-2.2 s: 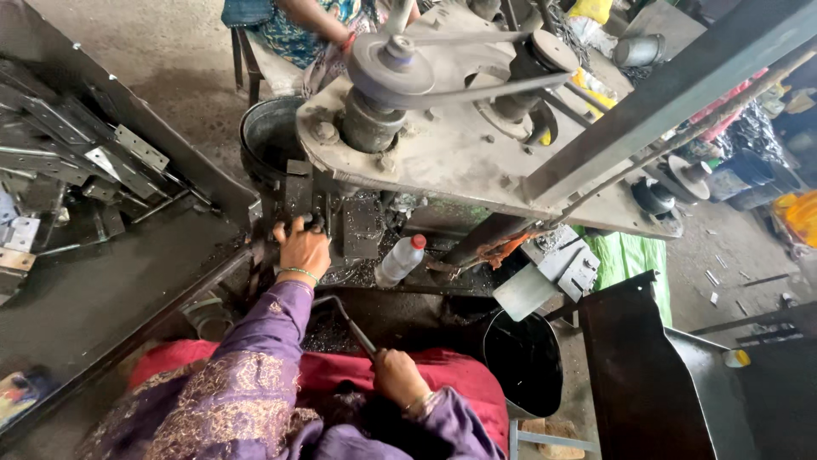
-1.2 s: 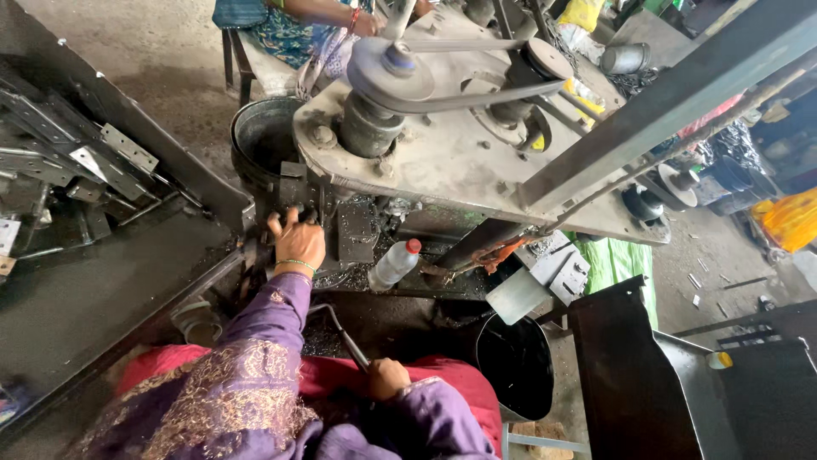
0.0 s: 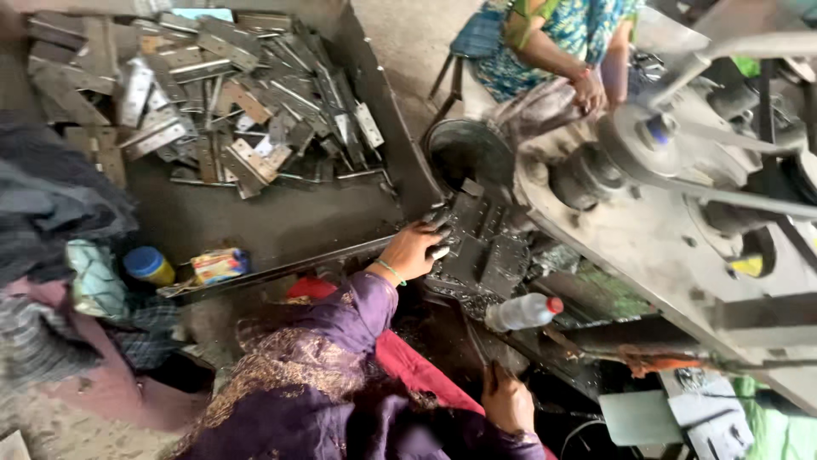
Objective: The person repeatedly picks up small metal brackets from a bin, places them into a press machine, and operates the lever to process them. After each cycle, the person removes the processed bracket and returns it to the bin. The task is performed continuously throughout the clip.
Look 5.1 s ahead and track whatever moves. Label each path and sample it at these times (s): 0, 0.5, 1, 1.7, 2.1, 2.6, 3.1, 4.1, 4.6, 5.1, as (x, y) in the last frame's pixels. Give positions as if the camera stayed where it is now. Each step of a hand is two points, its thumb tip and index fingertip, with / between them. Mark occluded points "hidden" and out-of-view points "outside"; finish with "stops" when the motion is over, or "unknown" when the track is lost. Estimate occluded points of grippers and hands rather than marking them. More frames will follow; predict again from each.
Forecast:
metal hinge bracket with holes: hidden hidden (280, 166) (362, 253) (360, 261) (464, 248) (502, 229) (504, 220) stops
left hand: (437, 250)/(447, 232) (304, 208)/(279, 171) (280, 182)/(277, 170) (350, 255)/(341, 254) (344, 262)/(339, 254) (447, 244)/(440, 229) (483, 262)/(487, 257) (483, 289)/(479, 290) (482, 282)/(486, 275) (480, 283)/(479, 284)
right hand: (488, 372)/(493, 364) (495, 369)/(503, 360) (489, 357)/(503, 345) (486, 371)/(496, 372) stops

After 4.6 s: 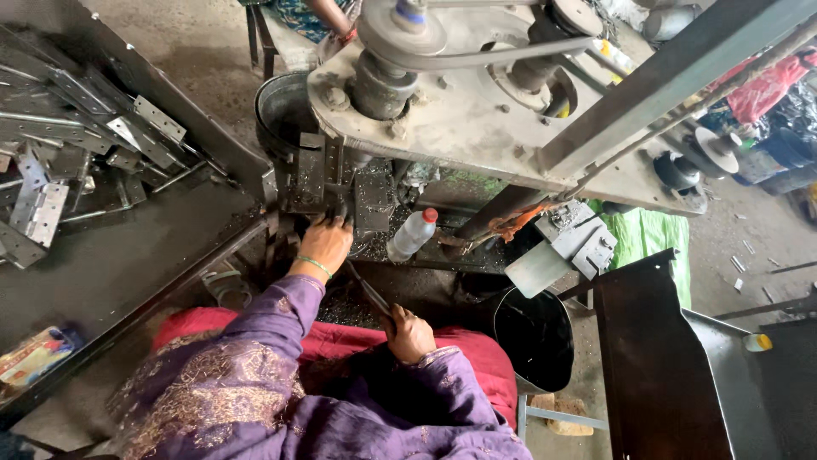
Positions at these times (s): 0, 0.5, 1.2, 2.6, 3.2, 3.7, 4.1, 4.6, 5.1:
bent metal lever handle: (373, 295) (371, 297) (372, 292) (378, 297) (377, 301) (379, 289) (372, 319) (376, 291) (372, 293)
left hand: (345, 233)/(347, 225) (332, 236)/(335, 236) (333, 247)/(331, 218) (330, 232)/(328, 231) (325, 211)/(330, 212) (327, 198)/(331, 201) (327, 192)/(332, 195) (328, 221)/(330, 223) (311, 247)/(323, 222)
right hand: (385, 319)/(394, 312) (382, 320)/(390, 310) (383, 317)/(390, 297) (394, 327)/(402, 325) (394, 331)/(402, 326) (398, 315)/(404, 309) (389, 337)/(398, 336) (388, 310)/(399, 310) (381, 317)/(393, 316)

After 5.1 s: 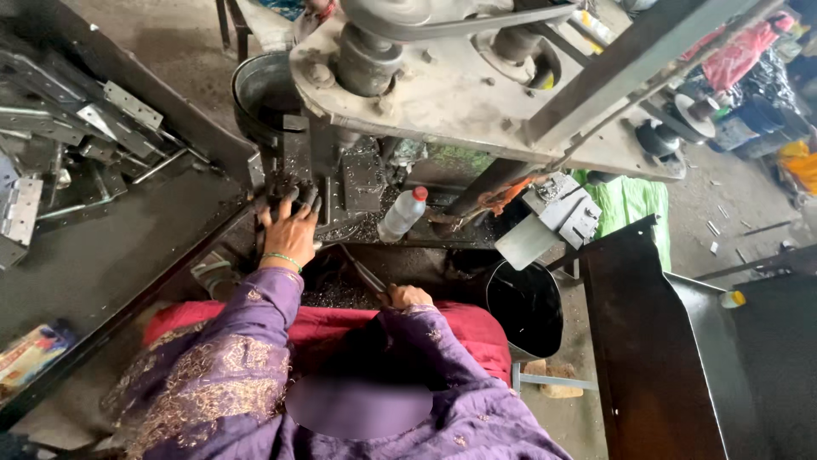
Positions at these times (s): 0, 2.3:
bent metal lever handle: (369, 275) (349, 280)
left hand: (306, 232)/(316, 207) (275, 283)/(260, 268)
right hand: (379, 297)/(391, 296) (373, 289)/(384, 272)

